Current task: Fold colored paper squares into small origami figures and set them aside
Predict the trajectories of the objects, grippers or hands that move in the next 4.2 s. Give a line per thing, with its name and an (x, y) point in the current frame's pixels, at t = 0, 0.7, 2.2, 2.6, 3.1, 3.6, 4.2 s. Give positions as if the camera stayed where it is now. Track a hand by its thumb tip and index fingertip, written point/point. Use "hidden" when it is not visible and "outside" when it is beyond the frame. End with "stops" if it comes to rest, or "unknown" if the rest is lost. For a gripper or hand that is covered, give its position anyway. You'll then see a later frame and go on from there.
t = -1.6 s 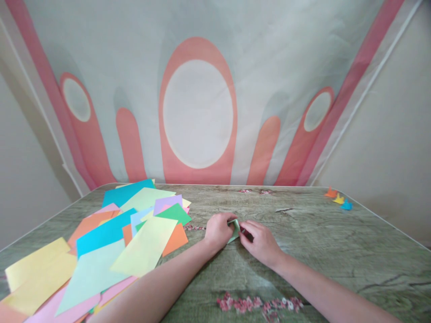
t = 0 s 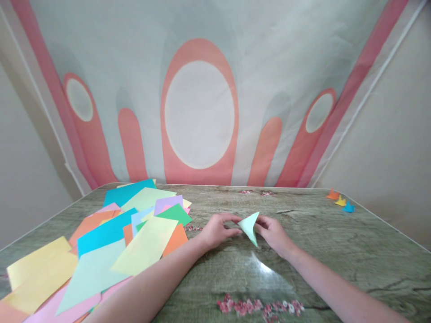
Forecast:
light green folded origami paper: (249, 227) (252, 226) (243, 233) (243, 234) (243, 231) (243, 227) (242, 227)
left hand: (242, 234)/(244, 223) (243, 228)/(241, 227) (241, 240)/(249, 228) (243, 248)/(246, 226) (242, 239)/(244, 227) (236, 232)/(240, 232) (234, 233)/(241, 230)
right hand: (251, 225)/(245, 221) (253, 228)/(246, 221) (254, 232)/(243, 229) (254, 232)/(244, 230) (257, 230)/(249, 231) (258, 230)/(248, 230) (252, 232)/(239, 228)

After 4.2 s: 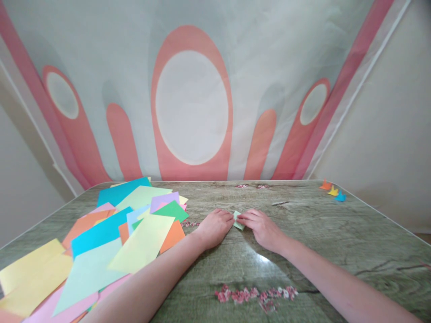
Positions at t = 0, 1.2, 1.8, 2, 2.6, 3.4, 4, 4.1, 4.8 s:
left hand: (230, 227)/(237, 224) (234, 233)/(238, 223) (231, 230)/(240, 221) (233, 228)/(241, 221) (233, 227)/(240, 220) (235, 223)/(242, 216) (234, 224)/(242, 217) (234, 224)/(242, 216) (233, 221)/(234, 222)
right hand: (248, 225)/(235, 221) (255, 224)/(239, 222) (248, 229)/(239, 227) (249, 229)/(239, 227) (246, 232)/(241, 228) (252, 218)/(239, 215) (254, 223)/(242, 218) (255, 224)/(244, 220) (249, 223)/(245, 219)

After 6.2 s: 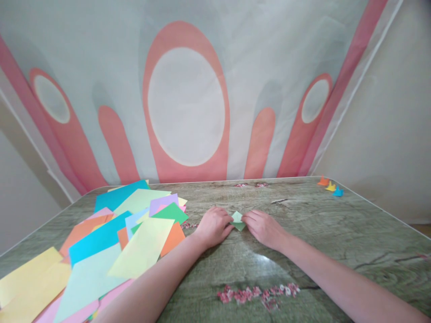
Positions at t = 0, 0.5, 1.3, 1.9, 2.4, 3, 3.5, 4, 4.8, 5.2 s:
light green folded origami paper: (238, 221) (239, 221) (239, 223) (240, 224) (242, 222) (242, 228) (242, 230) (240, 230) stops
left hand: (235, 227)/(233, 225) (231, 220)/(230, 221) (230, 218)/(229, 221) (237, 226)/(241, 221) (250, 248)/(245, 222) (238, 223)/(239, 212) (238, 219)/(242, 214) (237, 219)/(244, 216) (242, 250)/(238, 232) (237, 247)/(239, 228)

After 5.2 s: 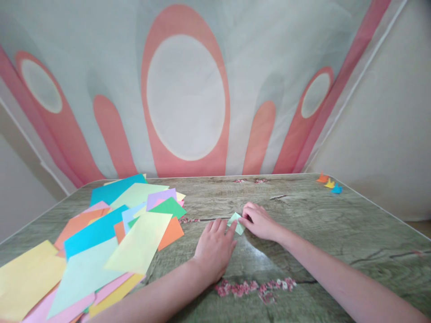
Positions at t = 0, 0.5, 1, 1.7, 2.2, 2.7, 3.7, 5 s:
left hand: (235, 242)/(236, 223) (238, 240)/(237, 223) (238, 237)/(236, 223) (236, 233)/(232, 221) (237, 233)/(235, 222) (239, 236)/(236, 223) (237, 235)/(237, 221) (220, 220)/(226, 220)
right hand: (241, 219)/(246, 222) (241, 218)/(246, 222) (241, 218)/(246, 222) (248, 216)/(239, 215) (241, 224)/(234, 224) (244, 224)/(238, 226) (240, 228)/(236, 223) (248, 224)/(245, 228)

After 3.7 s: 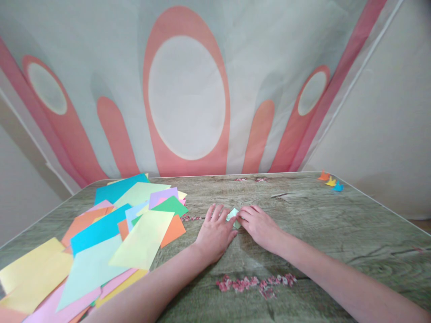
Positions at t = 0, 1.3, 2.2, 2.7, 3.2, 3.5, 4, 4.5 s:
light green folded origami paper: (234, 217) (235, 218) (231, 225) (231, 225) (230, 223) (230, 220) stops
left hand: (238, 232)/(238, 218) (221, 218)/(227, 217) (231, 227)/(232, 213) (232, 228)/(231, 217) (228, 225)/(228, 210) (229, 220)/(227, 207) (229, 220)/(228, 208) (232, 218)/(228, 207)
right hand: (241, 225)/(237, 221) (249, 221)/(246, 225) (239, 226)/(239, 223) (238, 226)/(238, 221) (238, 223)/(239, 223) (239, 220)/(240, 223) (239, 218)/(242, 226) (238, 222)/(240, 225)

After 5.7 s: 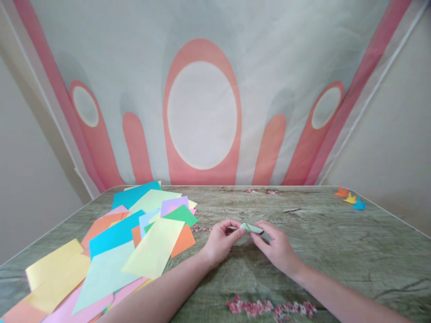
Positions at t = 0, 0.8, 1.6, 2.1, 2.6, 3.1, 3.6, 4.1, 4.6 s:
left hand: (245, 230)/(243, 231) (244, 242)/(244, 241) (243, 234)/(238, 236) (243, 236)/(241, 231) (243, 234)/(243, 236) (243, 233)/(243, 235) (238, 230)/(239, 231) (240, 241)/(244, 237) (240, 242)/(241, 240)
right hand: (254, 234)/(252, 236) (255, 243)/(255, 249) (256, 236)/(262, 243) (256, 236)/(261, 241) (257, 239)/(262, 242) (258, 237)/(260, 239) (252, 240)/(242, 237) (252, 239)/(242, 237) (255, 236)/(254, 239)

